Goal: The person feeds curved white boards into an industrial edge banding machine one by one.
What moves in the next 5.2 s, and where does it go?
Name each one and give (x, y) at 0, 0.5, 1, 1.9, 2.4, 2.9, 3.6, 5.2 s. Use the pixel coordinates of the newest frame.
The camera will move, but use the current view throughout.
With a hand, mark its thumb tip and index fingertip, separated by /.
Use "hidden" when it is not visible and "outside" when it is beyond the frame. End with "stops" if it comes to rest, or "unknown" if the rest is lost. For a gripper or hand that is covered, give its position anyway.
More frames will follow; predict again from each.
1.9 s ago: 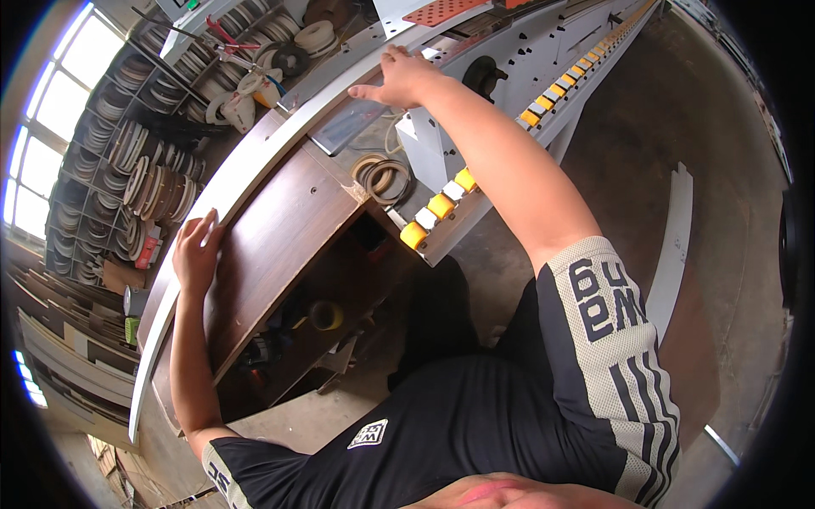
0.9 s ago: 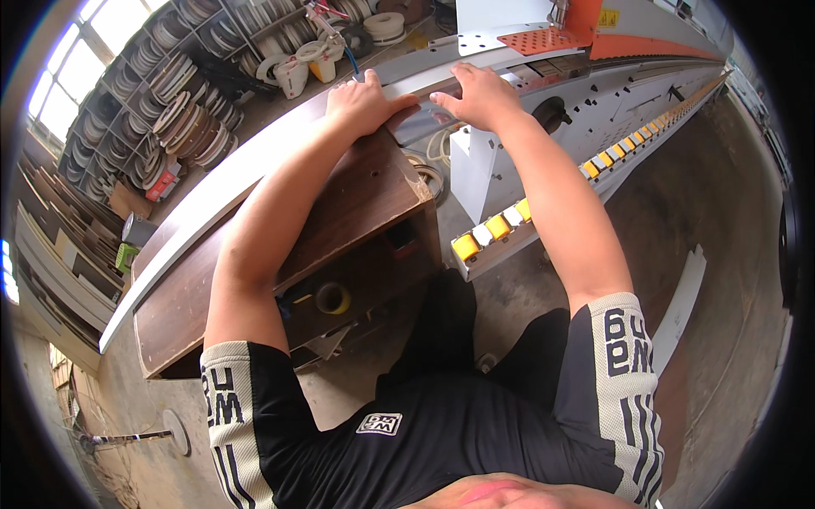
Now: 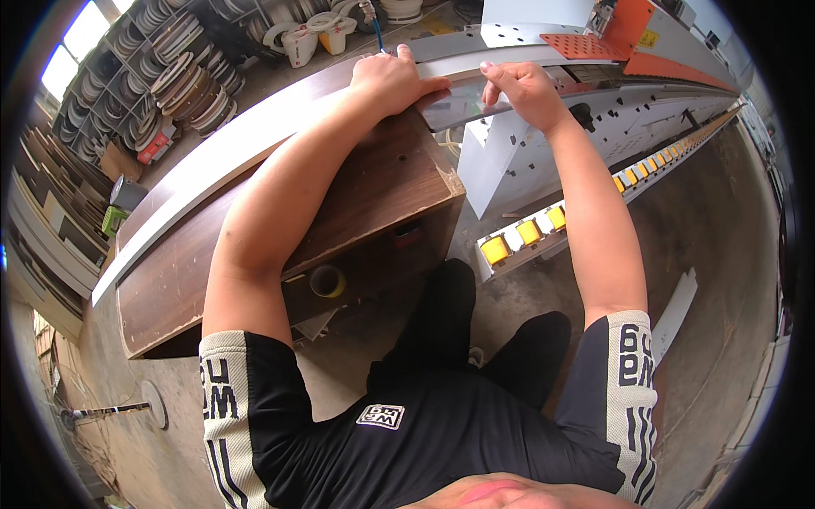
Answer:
long white board: (293, 120) (305, 116) (305, 123) (358, 100) (454, 69) (439, 68) (490, 64) (540, 53)
long white board: (672, 321) (672, 321) (672, 321) (672, 321) (672, 321) (672, 321) (617, 434) hidden
left hand: (449, 88)/(394, 54) (451, 87)/(396, 52) (456, 86)/(399, 60) (457, 86)/(399, 60) (452, 85)/(400, 59) (417, 75)/(385, 44) (419, 72)/(382, 42) (420, 72)/(401, 66)
right hand: (480, 71)/(494, 103) (486, 59)/(493, 76) (491, 62)/(512, 90) (504, 49)/(499, 86) (594, 127)/(593, 93) (524, 370)/(551, 357) (512, 452)/(528, 463) unknown

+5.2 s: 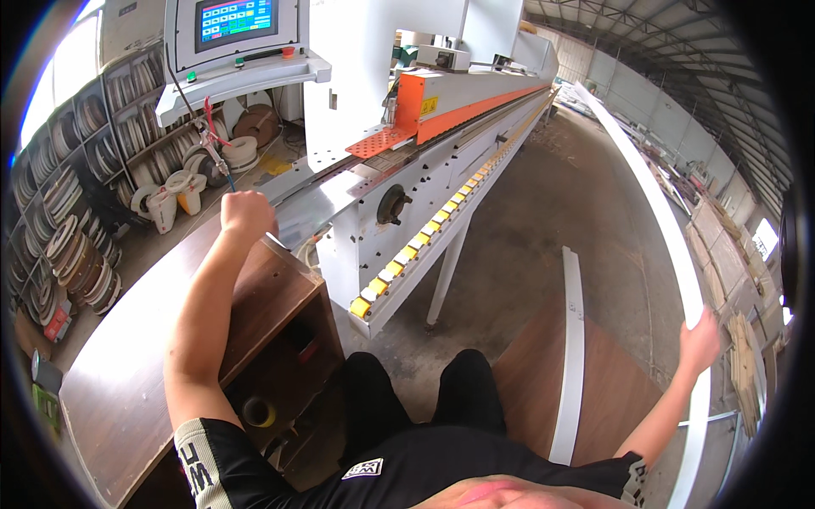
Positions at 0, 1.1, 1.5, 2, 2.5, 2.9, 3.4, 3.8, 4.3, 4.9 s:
long white board: (683, 267) (384, 269) (353, 306) (267, 266) (206, 264) (214, 254) (211, 236) (205, 251) (208, 248) (188, 266)
left hand: (270, 211)/(256, 210) (395, 276)/(445, 237) (219, 395)/(219, 344) (208, 341)/(204, 301) (153, 329)/(154, 306) (194, 285)/(179, 266) (271, 204)/(252, 193) (277, 204)/(256, 192) (219, 280)/(204, 254) (158, 312)/(157, 291)
right hand: (694, 322)/(707, 307) (500, 294)/(513, 250) (520, 217)/(512, 196) (325, 237)/(325, 201) (298, 238)/(309, 200) (296, 231)/(311, 193) (290, 243)/(298, 204) (294, 243)/(302, 207) (291, 235)/(299, 199) (280, 246)/(295, 197)

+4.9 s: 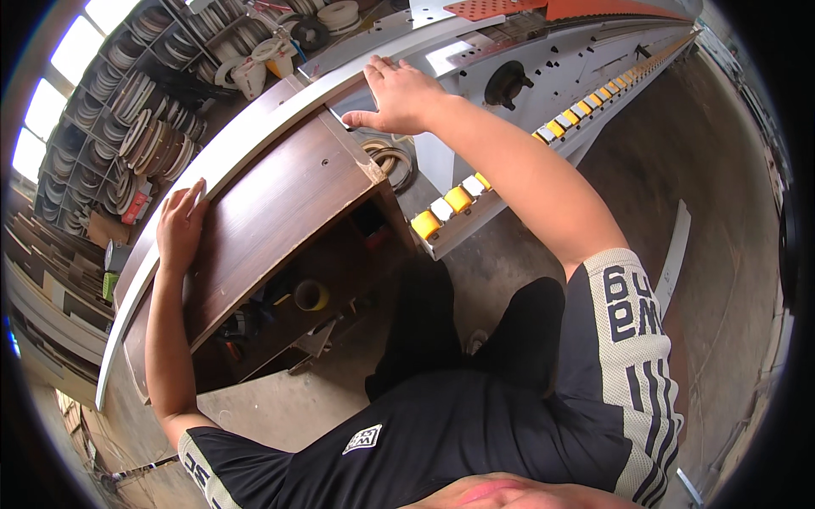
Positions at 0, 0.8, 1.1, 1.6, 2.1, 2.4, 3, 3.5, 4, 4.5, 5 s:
long white board: (248, 143) (271, 132) (234, 144) (216, 163) (203, 172) (251, 115) (399, 85) (433, 71) (436, 67) (450, 66) (479, 61)
long white board: (674, 261) (674, 261) (674, 261) (674, 261) (674, 261) (674, 261) (674, 261) (674, 261) (674, 261) (674, 261) (627, 386)
left hand: (202, 203)/(201, 181) (282, 125)/(278, 110) (333, 96)/(287, 68) (363, 84)/(311, 78) (366, 82)/(318, 75) (352, 84)/(312, 68) (323, 75)/(300, 57) (328, 74)/(304, 56) (318, 77)/(295, 59) stops
right hand: (344, 122)/(372, 62) (380, 70)/(425, 35) (387, 66)/(413, 39) (389, 69)/(403, 46) (375, 67)/(375, 49) (575, 200)/(566, 185) (563, 286)/(560, 287) (569, 297)/(560, 299) (542, 297)/(549, 295) (573, 347)/(581, 345) (554, 439)/(563, 447)

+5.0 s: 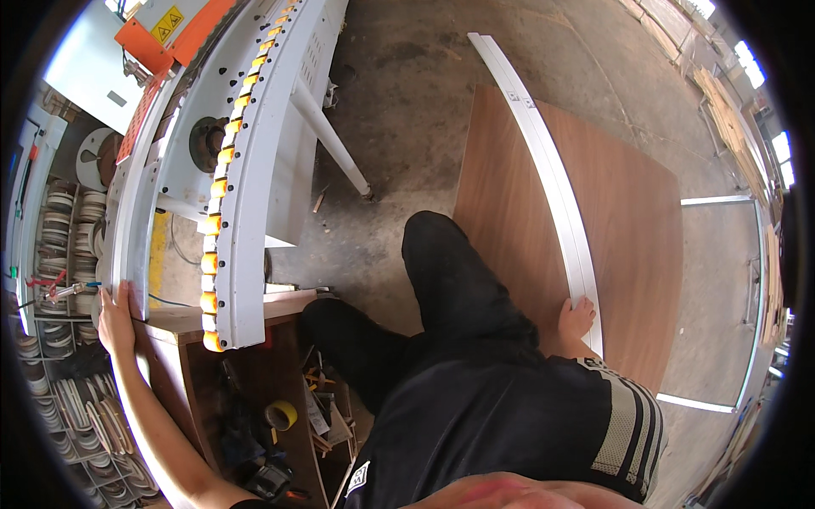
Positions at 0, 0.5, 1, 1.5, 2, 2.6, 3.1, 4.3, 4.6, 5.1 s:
long white board: (126, 210) (128, 195) (98, 241) (81, 206) (81, 206) hidden hidden hidden hidden hidden
long white board: (564, 216) (547, 226) (520, 235) (533, 246) (639, 73) hidden (244, 315) (148, 362) (138, 370) (140, 365)
left hand: (121, 284)/(103, 287) (122, 281)/(102, 284) (129, 275)/(112, 291) (123, 277)/(114, 286) (123, 280)/(116, 289) (92, 276)/(43, 256) (199, 425)/(158, 399) (181, 465)/(162, 452) (167, 457)/(151, 445) (157, 433)/(143, 421)
right hand: (569, 301)/(584, 296) (552, 311)/(569, 307) (545, 297)/(559, 293) (564, 259)/(576, 251) (650, 142)/(672, 120) unknown

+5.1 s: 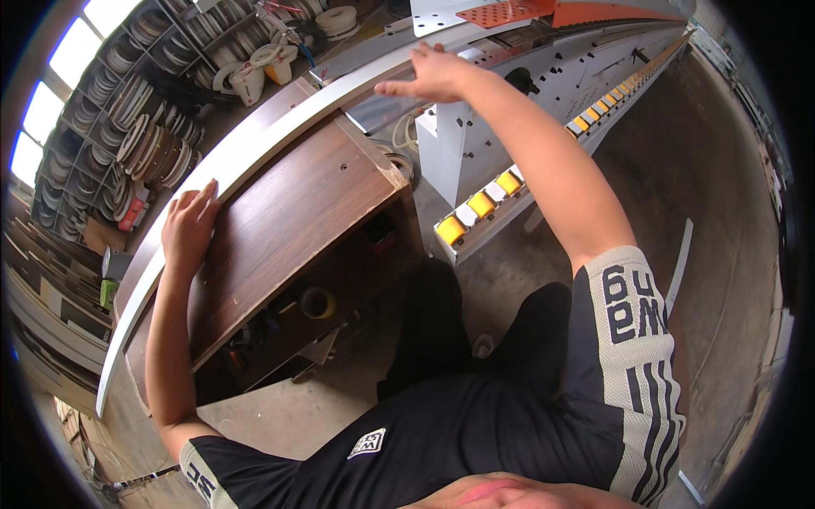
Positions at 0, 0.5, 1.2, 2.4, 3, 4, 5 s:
long white board: (261, 144) (237, 146) (229, 160) (251, 154) (271, 141) (323, 96) (397, 60)
left hand: (215, 204)/(215, 181) (287, 137)/(282, 121) (383, 87)/(329, 80) (382, 89)/(328, 73) stops
right hand: (379, 96)/(416, 47) (396, 86)/(418, 49) (416, 77)/(416, 64) (420, 75)/(415, 63) (411, 82)/(412, 83) (420, 82)/(423, 79) (424, 61)/(429, 57)

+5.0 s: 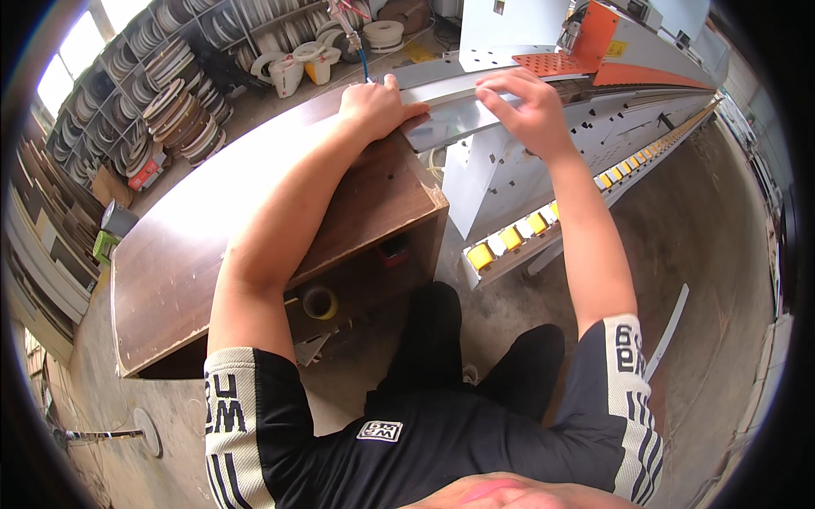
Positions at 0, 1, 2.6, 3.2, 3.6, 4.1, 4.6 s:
long white board: (452, 88) (518, 75) hidden hidden hidden hidden hidden
long white board: (669, 331) (620, 411) hidden (622, 368) (498, 256) (346, 167) (300, 139)
left hand: (428, 111)/(382, 85) (463, 95)/(426, 71) (662, 182)/(729, 208) (411, 264)/(521, 221) (280, 290)/(271, 222) (230, 226)/(237, 200) (213, 210)/(217, 187)
right hand: (482, 96)/(485, 93) (543, 476)/(543, 485) unknown

